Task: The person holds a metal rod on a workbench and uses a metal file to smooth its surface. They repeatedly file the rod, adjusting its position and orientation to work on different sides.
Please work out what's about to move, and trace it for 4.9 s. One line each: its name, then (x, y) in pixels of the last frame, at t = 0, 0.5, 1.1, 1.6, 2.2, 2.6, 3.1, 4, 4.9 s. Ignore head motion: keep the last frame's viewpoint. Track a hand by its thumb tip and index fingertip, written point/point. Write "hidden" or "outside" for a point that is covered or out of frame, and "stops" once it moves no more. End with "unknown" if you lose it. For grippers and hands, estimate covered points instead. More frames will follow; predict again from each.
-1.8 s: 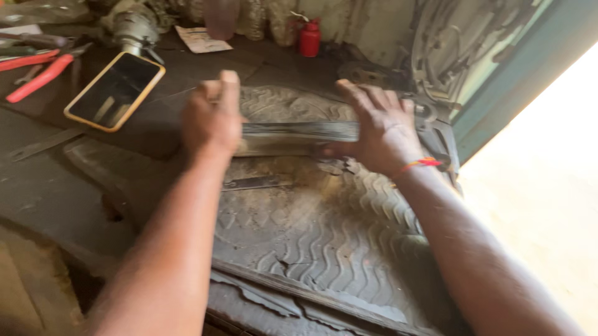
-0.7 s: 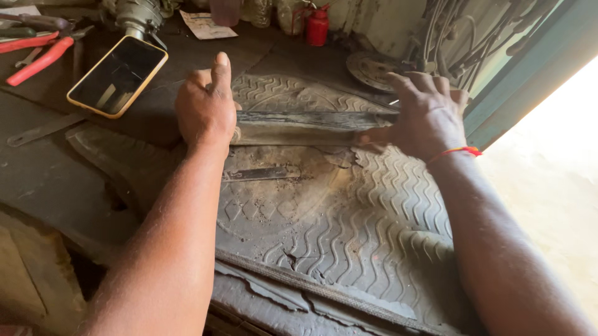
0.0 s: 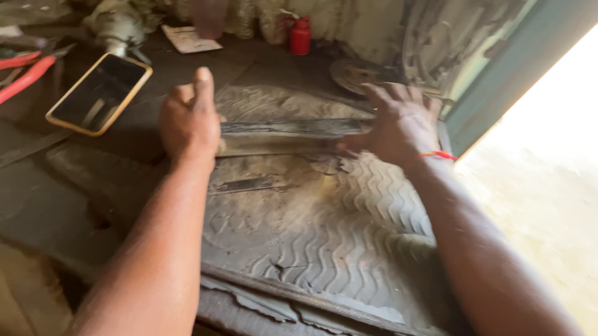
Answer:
long curved metal rod: (316, 135) (306, 131) (304, 134) (297, 137) (291, 141) (320, 135) (306, 138) (266, 146) (267, 145)
folded brown sandpaper: (336, 146) (316, 144) (314, 146) (311, 123) (262, 98) (251, 90) (259, 98) (264, 104) (263, 105)
flat metal file blade: (245, 185) (245, 185) (245, 185) (245, 185) (245, 185) (243, 188) (309, 82) (280, 124) (283, 125)
left hand: (202, 70)/(210, 99) (210, 64)/(224, 84) (234, 69)/(253, 92) (233, 68)/(257, 85) (249, 80)/(260, 90) (233, 72)/(243, 83) (242, 77)/(252, 88) (253, 83)/(261, 96) (251, 83)/(260, 95)
right hand: (339, 151)/(364, 80) (322, 146)/(347, 74) (317, 154)/(340, 82) (312, 130)/(318, 122) (284, 119)/(287, 114) (259, 195)/(252, 176) (313, 127)/(314, 112) (270, 141)/(270, 128) (266, 139)/(268, 128)

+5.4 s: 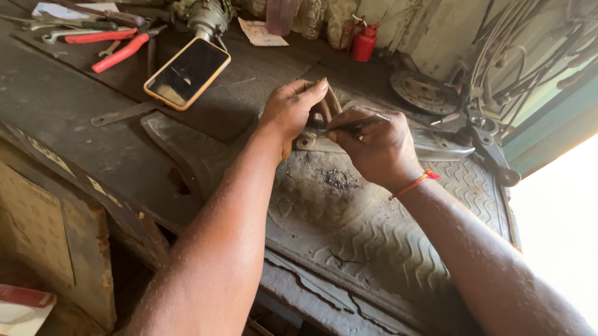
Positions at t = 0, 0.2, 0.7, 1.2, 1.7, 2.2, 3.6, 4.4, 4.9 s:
right hand: (331, 135)/(333, 125) (332, 135)/(335, 124) (336, 137)/(339, 126) (334, 137)/(339, 127) (337, 137)/(340, 126) (339, 138)/(343, 131) (334, 138)/(339, 129) (329, 143)/(338, 135) (328, 141)/(344, 139)

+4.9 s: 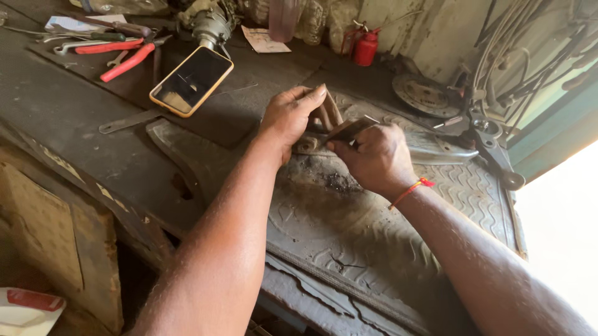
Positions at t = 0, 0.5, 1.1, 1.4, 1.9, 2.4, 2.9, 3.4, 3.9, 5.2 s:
long curved metal rod: (317, 145) (315, 145) (322, 147) (329, 147) stops
flat metal file blade: (349, 131) (346, 141) (347, 137) (361, 134) (360, 136) (354, 131) (357, 132) (355, 133) (357, 133) (365, 134)
right hand: (328, 146)/(344, 143) (326, 153)/(331, 145) (336, 155)/(339, 147) (346, 153)/(352, 143) (343, 145)/(346, 136) (339, 142)/(343, 135) (340, 142)/(345, 134) (337, 147)/(346, 139) (339, 151)/(358, 150) (342, 143)/(349, 138)

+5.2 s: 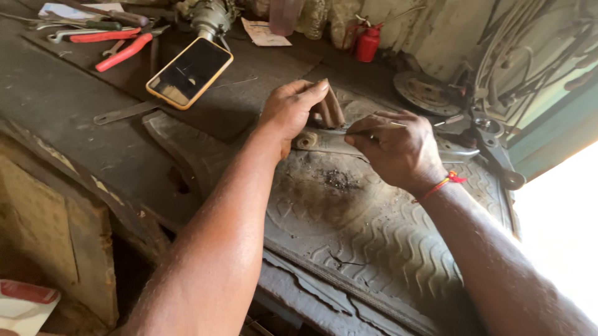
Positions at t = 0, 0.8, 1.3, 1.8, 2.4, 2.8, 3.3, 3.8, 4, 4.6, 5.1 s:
long curved metal rod: (332, 142) (348, 143) (346, 145) (349, 144) (346, 143) (342, 142) (346, 145) (341, 144) (345, 141) (331, 144) (331, 145)
flat metal file blade: (371, 131) (397, 112) (384, 128) (385, 123) (381, 124) (377, 127) (378, 126) (374, 123) (378, 120) (361, 129) (358, 128)
right hand: (347, 140)/(354, 134) (376, 131)/(376, 117) (367, 130)/(369, 128) (367, 123)/(369, 121) (362, 129)/(365, 125) (357, 133)/(361, 130) (359, 128)/(363, 125) (353, 129)/(355, 123) (353, 119)/(352, 115) (344, 128)/(348, 124) (343, 130)/(347, 126)

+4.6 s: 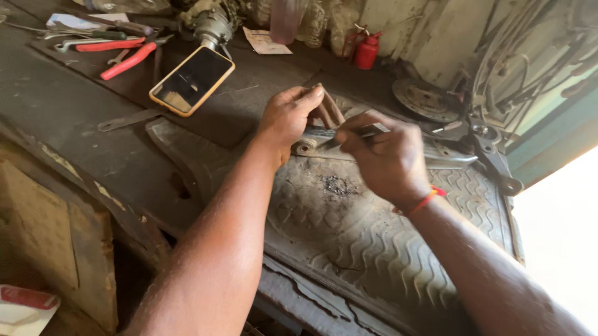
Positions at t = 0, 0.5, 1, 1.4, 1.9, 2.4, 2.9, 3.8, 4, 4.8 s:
flat metal file blade: (357, 135) (354, 135) (349, 137) (363, 137) (344, 146) hidden hidden hidden hidden hidden
right hand: (341, 135)/(345, 131) (340, 137)/(344, 132) (338, 137)/(343, 136) (356, 145)/(361, 128) (347, 148)/(348, 141) (342, 146)/(349, 141) (334, 144)/(343, 141) (335, 143)/(341, 138) (339, 170)/(339, 142) (337, 147)/(342, 141)

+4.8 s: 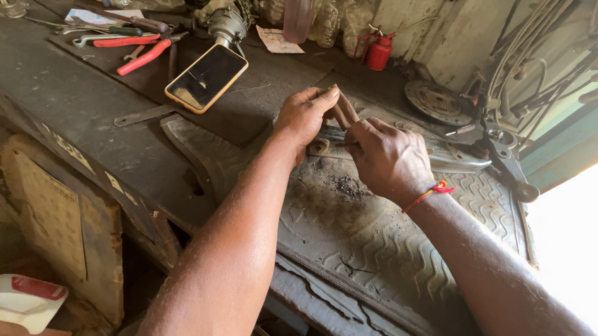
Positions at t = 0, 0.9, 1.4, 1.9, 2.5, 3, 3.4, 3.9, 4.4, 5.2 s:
long curved metal rod: (337, 147) (339, 145) (336, 144) (335, 142) (360, 150) (330, 141) (339, 145) (345, 142) (345, 143) (364, 146)
flat metal file blade: hidden hidden hidden hidden (388, 138) (328, 158) (341, 156) (345, 156) (345, 155) (374, 164)
right hand: (349, 148)/(354, 142) (352, 152)/(356, 145) (349, 158)/(354, 147) (348, 160)/(350, 152) (377, 143)/(382, 136) (339, 170)/(340, 164) (348, 165)/(343, 160) (357, 164)/(345, 162) (354, 163)/(347, 162) (374, 167)/(367, 166)

